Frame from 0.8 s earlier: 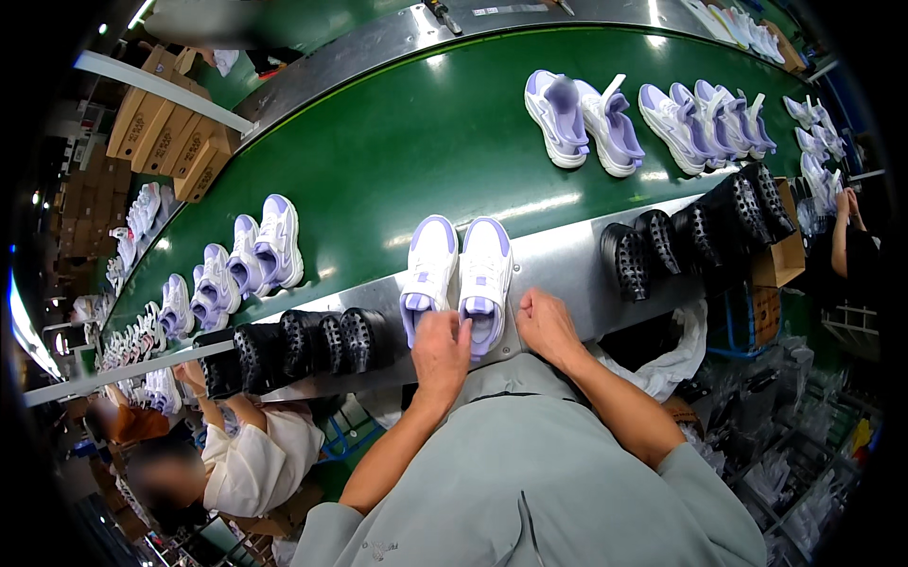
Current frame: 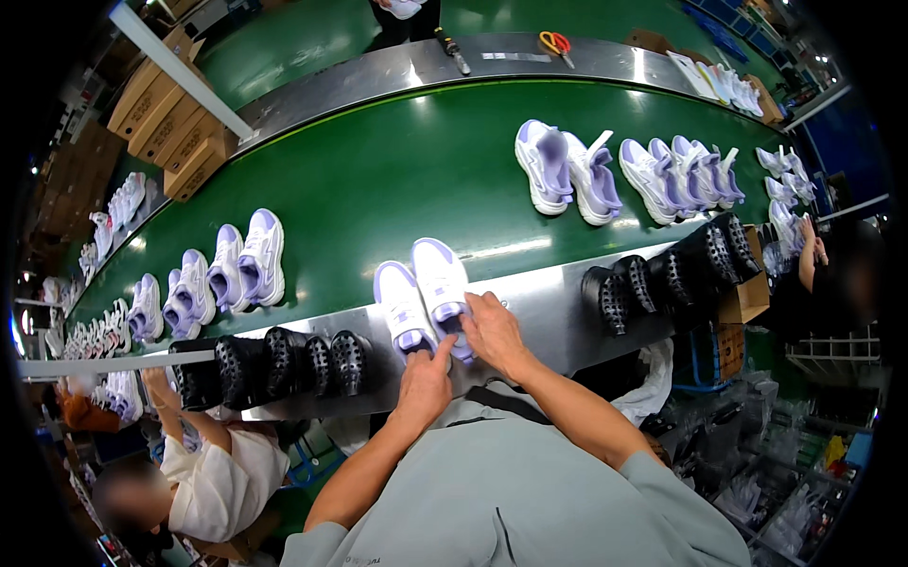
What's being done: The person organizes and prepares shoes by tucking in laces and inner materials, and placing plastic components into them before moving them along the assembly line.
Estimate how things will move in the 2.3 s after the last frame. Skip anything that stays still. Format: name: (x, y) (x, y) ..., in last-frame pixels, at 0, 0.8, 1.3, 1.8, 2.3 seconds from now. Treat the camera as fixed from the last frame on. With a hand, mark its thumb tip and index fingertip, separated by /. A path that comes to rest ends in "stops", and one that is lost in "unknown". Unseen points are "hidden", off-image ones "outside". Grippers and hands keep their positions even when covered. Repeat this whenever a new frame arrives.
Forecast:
white and purple sneaker: (404, 312) (331, 247) stops
white and purple sneaker: (444, 293) (375, 229) stops
white and purple sneaker: (543, 167) (538, 171) (470, 268) (449, 320) (449, 320)
white and purple sneaker: (592, 179) (572, 160) (512, 248) (489, 298) (487, 297)
left hand: (444, 377)/(451, 345) (380, 323)/(369, 309) (470, 271)/(439, 229) (440, 300)/(425, 260) (478, 294)/(462, 290)
right hand: (463, 325)/(470, 304) (575, 214)/(560, 190) (504, 316)/(503, 293) (649, 312)/(672, 305) (665, 310)/(681, 311)

